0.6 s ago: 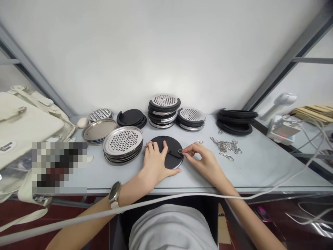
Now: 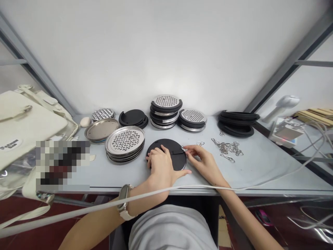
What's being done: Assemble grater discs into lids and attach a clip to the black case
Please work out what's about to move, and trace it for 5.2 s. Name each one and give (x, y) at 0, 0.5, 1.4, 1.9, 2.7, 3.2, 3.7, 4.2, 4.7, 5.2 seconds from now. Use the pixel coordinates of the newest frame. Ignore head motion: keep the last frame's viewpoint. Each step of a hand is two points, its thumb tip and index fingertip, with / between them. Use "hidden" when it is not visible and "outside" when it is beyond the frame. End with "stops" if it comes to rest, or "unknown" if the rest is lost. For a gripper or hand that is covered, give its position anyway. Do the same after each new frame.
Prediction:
round black case: (166, 157) (165, 159) (166, 164) (166, 164) (165, 162) (166, 159) (165, 161) stops
left hand: (190, 173)/(162, 147) (178, 155)/(177, 156) (183, 158)/(185, 153) (183, 159)/(186, 151) (182, 157)/(187, 146) (179, 156)/(190, 144) (182, 156)/(189, 141) (181, 157)/(188, 143) stops
right hand: (188, 153)/(184, 148) (186, 152)/(183, 149) (187, 154)/(188, 160) (186, 155)/(189, 162) (186, 157)/(189, 163) (186, 158)/(184, 161) (185, 157)/(185, 162) stops

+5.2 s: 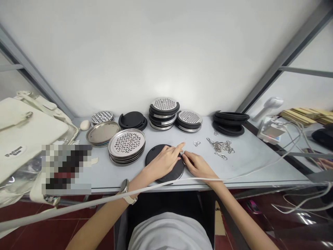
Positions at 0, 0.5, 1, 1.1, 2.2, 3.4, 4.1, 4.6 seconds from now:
left hand: (178, 157)/(187, 144) (180, 157)/(188, 146) (180, 157)/(188, 147) (180, 157)/(188, 148) (181, 159)/(186, 154) (181, 158)/(189, 147) (180, 159)/(189, 147) (181, 158)/(185, 155)

